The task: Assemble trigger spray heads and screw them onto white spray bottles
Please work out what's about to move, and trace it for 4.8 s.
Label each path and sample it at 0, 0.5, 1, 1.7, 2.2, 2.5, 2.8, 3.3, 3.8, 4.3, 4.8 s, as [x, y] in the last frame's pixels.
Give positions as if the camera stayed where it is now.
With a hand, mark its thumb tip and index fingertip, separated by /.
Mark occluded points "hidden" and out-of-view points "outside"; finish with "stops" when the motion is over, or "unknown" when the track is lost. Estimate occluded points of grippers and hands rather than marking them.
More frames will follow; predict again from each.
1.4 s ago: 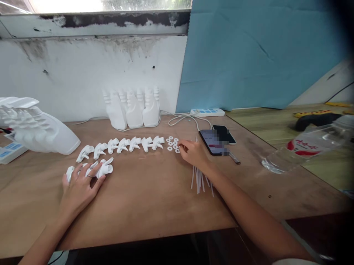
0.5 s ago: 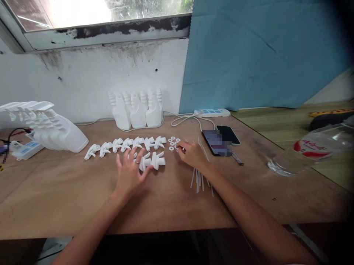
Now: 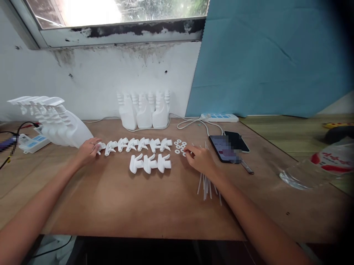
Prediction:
white trigger spray head: [100, 147] [101, 148] [102, 154] [111, 161] [106, 162] [106, 162] [103, 159] [99, 154] [100, 153] [102, 152] [147, 189]
white trigger spray head: [111, 147] [111, 147] [111, 156] [121, 164] stops
small white ring gasket: hidden hidden hidden hidden hidden hidden [184, 155] [183, 155] [182, 157] [182, 156] [175, 155]
left hand: [100, 144]/[103, 141] [111, 146]/[116, 142] [110, 155]/[115, 150] [121, 159]/[126, 153] [110, 157]/[115, 151] [111, 161]/[115, 157] [108, 157]/[108, 154] [102, 152]/[100, 147] [103, 153]/[100, 148] [104, 150]/[103, 144] [149, 195]/[158, 183]
right hand: [188, 152]/[184, 153] [189, 152]/[185, 152] [189, 152]/[185, 153] [189, 153]/[184, 153] [190, 152]/[185, 154] [192, 151]/[187, 152] [188, 154]/[183, 153] [185, 156]/[182, 155] [183, 157]/[180, 158] [183, 158]/[179, 158] [177, 156]/[177, 158]

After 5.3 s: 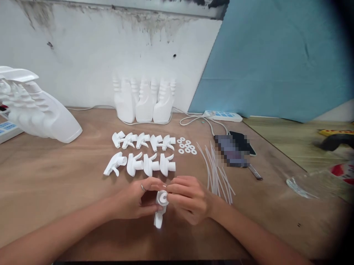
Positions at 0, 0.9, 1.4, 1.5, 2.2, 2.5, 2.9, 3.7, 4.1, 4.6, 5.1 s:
white trigger spray head: [160, 207] [160, 210] [161, 210] [162, 208] [161, 208] [160, 207] [160, 211] [160, 213] [160, 213] [160, 215] [160, 208]
thin translucent dip tube: hidden hidden hidden hidden [219, 175] [206, 114] [188, 143] [195, 156] [187, 149] [166, 149] [131, 157]
left hand: [160, 208]/[165, 189] [160, 209]/[167, 207] [161, 206]/[166, 207] [160, 205]/[165, 206] [160, 207]/[169, 191] [160, 207]/[169, 191] [161, 210]/[167, 197] [161, 212]/[164, 201] [162, 213]/[167, 198] [161, 211]/[162, 204] [160, 206]/[162, 191]
right hand: [174, 201]/[165, 204] [166, 209]/[163, 204] [173, 212]/[165, 209] [183, 178]/[174, 184] [215, 152]/[221, 161] [187, 153]/[184, 153] [172, 167]/[181, 181] [170, 186]/[181, 201] [170, 174]/[180, 189] [155, 182]/[169, 195] [179, 162]/[172, 149]

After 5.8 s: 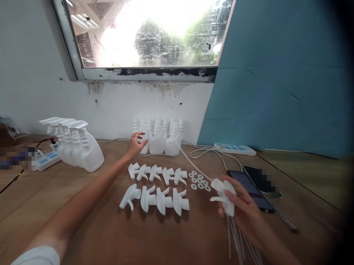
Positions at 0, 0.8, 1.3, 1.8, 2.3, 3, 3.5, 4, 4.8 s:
white trigger spray head: [224, 196] [254, 191] [245, 189] [218, 192] [184, 193] [176, 204] [181, 210] [173, 197] [169, 206]
thin translucent dip tube: [195, 166] [194, 169] [192, 173] hidden hidden hidden hidden hidden hidden
white plastic spray bottle: [142, 141] [139, 143] [135, 153] [166, 207] [173, 234] [170, 246] [170, 243] [167, 237] [162, 244]
left hand: [147, 139]/[146, 134] [150, 146]/[149, 136] [151, 160]/[155, 153] [179, 216]/[179, 198] [194, 231]/[180, 207] [194, 222]/[187, 193] [187, 210]/[170, 216] [187, 206]/[171, 208] [166, 199]/[177, 180]
right hand: [226, 189]/[223, 174] [255, 192]/[245, 184] [249, 191]/[234, 181] [211, 209]/[209, 184] [178, 215]/[188, 204] [186, 231]/[166, 207] [188, 241]/[166, 193] [192, 234]/[161, 202] [168, 236]/[166, 224]

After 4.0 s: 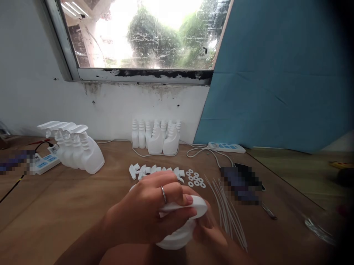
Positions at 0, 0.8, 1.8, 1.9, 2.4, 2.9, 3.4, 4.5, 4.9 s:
white trigger spray head: [185, 207] [178, 211] [76, 140] [85, 142] [86, 132] [90, 133] stops
white trigger spray head: [133, 195] [133, 195] [133, 195] [133, 195] [133, 195] [133, 195] [134, 196] [175, 224] [172, 226]
small white ring gasket: hidden hidden hidden hidden hidden hidden hidden [192, 190] [177, 222]
white plastic spray bottle: [176, 233] [172, 238] [98, 163] [102, 163] [100, 157] stops
left hand: [192, 209]/[180, 211] [175, 204]/[183, 187] [103, 174]/[92, 165] [104, 172]/[94, 164] [103, 171]/[93, 168] [102, 173]/[97, 170] [135, 203]/[140, 185] [177, 233]/[183, 218] [175, 233]/[182, 222]
right hand: [196, 230]/[168, 204] [177, 232]/[172, 222] outside/[194, 239] outside/[191, 243] [195, 264]/[185, 247] [195, 262]/[184, 248] [197, 222]/[193, 225] [201, 193]/[194, 190] [185, 231]/[176, 227]

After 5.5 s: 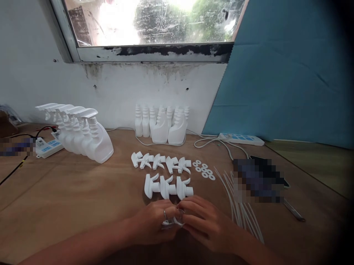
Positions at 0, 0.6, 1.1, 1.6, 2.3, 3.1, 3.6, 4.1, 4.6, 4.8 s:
thin translucent dip tube: hidden hidden hidden hidden [230, 204] [217, 175] [215, 168] [212, 175] [197, 168] [190, 165]
left hand: [174, 229]/[179, 224] [176, 228]/[180, 224] [176, 227]/[184, 224] [178, 228]/[180, 229] [175, 228]/[178, 217] [174, 230]/[182, 210] [175, 231]/[183, 217] [176, 231]/[177, 223] unknown
right hand: [187, 224]/[180, 222] [188, 222]/[182, 225] [188, 218]/[180, 223] [188, 226]/[176, 215] [219, 182]/[227, 190] [218, 167]/[211, 165] [198, 177]/[203, 197] [189, 185]/[196, 206] [183, 195]/[190, 215] [179, 194]/[188, 215]

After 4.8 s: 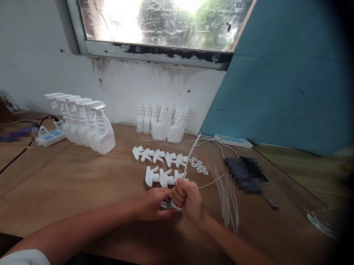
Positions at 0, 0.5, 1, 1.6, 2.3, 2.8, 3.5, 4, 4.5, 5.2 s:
white trigger spray head: [170, 204] [170, 204] [173, 197] [219, 165] [239, 165] [237, 167] [250, 173] [230, 163] [200, 170] [199, 176]
thin translucent dip tube: [190, 156] [179, 160] [204, 159] [203, 129] [196, 143] [195, 146] [210, 160] hidden hidden hidden
white plastic spray bottle: [160, 126] [160, 126] [160, 126] [161, 127] [151, 129] [143, 132] [157, 155] [189, 199] [194, 214] [190, 212]
left hand: [174, 213]/[175, 207] [174, 211]/[176, 209] [175, 205]/[179, 194] [166, 124]/[161, 116] [155, 134]/[155, 125] [149, 136]/[150, 128] [159, 161]/[169, 150] [196, 213]/[200, 190] [167, 179]/[179, 160] [210, 177]/[219, 174]
right hand: [180, 179]/[186, 197] [174, 181]/[182, 200] [186, 177]/[178, 167] [215, 164]/[217, 158] [231, 166]/[234, 159] [230, 169]/[232, 161] [275, 177]/[240, 157] [224, 178]/[227, 170] [207, 196]/[192, 192] [203, 199]/[184, 169]

